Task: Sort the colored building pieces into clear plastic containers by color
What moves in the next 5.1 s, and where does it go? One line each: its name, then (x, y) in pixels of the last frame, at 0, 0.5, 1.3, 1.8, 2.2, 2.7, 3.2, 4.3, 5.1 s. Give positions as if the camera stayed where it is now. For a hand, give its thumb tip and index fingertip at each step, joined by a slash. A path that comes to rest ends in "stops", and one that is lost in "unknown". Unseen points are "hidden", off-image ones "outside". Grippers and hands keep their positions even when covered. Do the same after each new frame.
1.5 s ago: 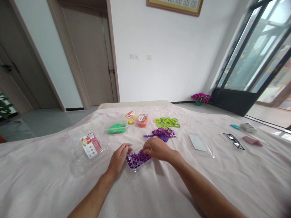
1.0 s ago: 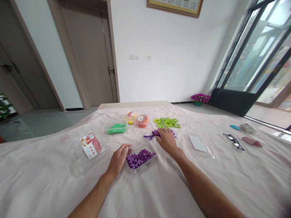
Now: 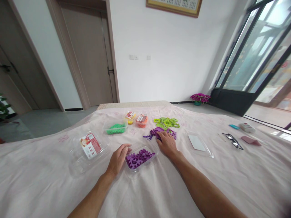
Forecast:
dark purple gear piece: hidden (158, 140) (160, 142) (160, 142) (160, 142) (159, 143) (159, 143) (160, 144) (163, 145)
right hand: (158, 139)/(157, 133) (161, 138)/(158, 134) (164, 137)/(162, 134) (164, 138)/(161, 135) (164, 138)/(161, 136) (164, 138)/(160, 136) (164, 138)/(160, 136) (164, 138)/(161, 134) (168, 147)/(164, 141)

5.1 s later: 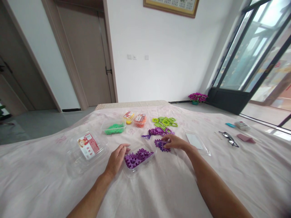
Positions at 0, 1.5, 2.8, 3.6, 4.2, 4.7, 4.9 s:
dark purple gear piece: (161, 144) (146, 141) (144, 148) stops
right hand: (166, 146)/(162, 140) (151, 143)/(148, 143) (150, 151)/(143, 150) (149, 145)/(146, 143) (154, 147)/(152, 145) (161, 147)/(160, 142) (157, 146)/(157, 142)

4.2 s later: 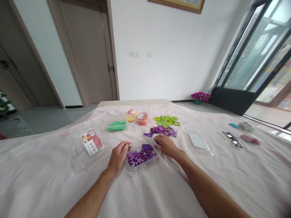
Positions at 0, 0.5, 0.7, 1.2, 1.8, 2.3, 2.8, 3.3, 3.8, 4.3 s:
small violet gear pieces: (148, 134) (148, 134) (148, 134) (149, 136) (148, 135) (150, 135) (137, 146) (131, 153) (134, 154) (134, 154)
right hand: (157, 145)/(154, 143) (163, 145)/(162, 140) (159, 144)/(159, 140) (149, 141)/(149, 133) (148, 138)/(148, 133) (150, 136)/(149, 135) (140, 143)/(137, 140) (139, 161)/(134, 159) (153, 131)/(149, 129) (153, 138)/(152, 133)

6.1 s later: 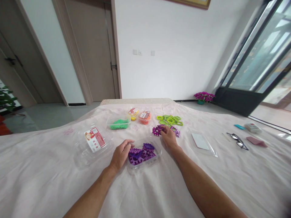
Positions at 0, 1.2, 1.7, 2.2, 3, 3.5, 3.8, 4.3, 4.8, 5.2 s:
purple gear piece: (157, 131) (156, 131) (155, 132) (155, 130) (153, 133) (150, 132) (145, 137) (147, 147) stops
right hand: (162, 132)/(161, 127) (160, 132)/(158, 127) (157, 135)/(155, 129) (157, 131)/(156, 127) (155, 135)/(153, 130) (152, 133)/(149, 130) (148, 137)/(144, 134) (149, 140)/(145, 136) (149, 148)/(144, 145) (154, 134)/(151, 133)

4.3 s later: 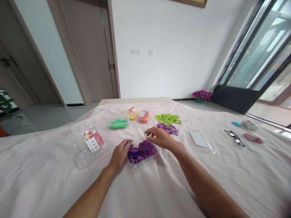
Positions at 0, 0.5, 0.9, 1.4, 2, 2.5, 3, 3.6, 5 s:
purple ring gear piece: (167, 130) (167, 130) (167, 130) (167, 130) (167, 130) (167, 131) (162, 132) (161, 132) (156, 131)
right hand: (148, 139)/(144, 135) (147, 147)/(143, 144) (152, 133)/(149, 132) (161, 134)/(159, 129) (170, 130)/(170, 125) (172, 132)/(171, 131) (162, 131)/(161, 130) (160, 133)/(161, 127) (161, 134)/(160, 134)

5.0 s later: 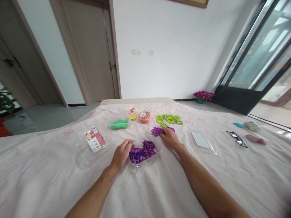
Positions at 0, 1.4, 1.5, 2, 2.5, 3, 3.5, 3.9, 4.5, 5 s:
purple ring gear piece: (158, 131) (151, 131) (150, 133) (148, 139) (148, 142) (148, 144) stops
left hand: (131, 144)/(134, 142) (131, 144)/(134, 142) (131, 144)/(134, 142) (131, 144)/(134, 142) (131, 144)/(134, 142) (131, 144)/(134, 142) (131, 144)/(134, 142) (130, 142)/(134, 142) (134, 146)/(139, 147) (132, 145)/(137, 145)
right hand: (162, 134)/(161, 134) (152, 133)/(148, 131) (151, 135)/(147, 133) (150, 139)/(147, 138) (153, 139)/(148, 139) (150, 141)/(148, 139) (153, 145)/(148, 144) (146, 139)/(141, 138) (166, 131)/(164, 126) (164, 137)/(168, 128)

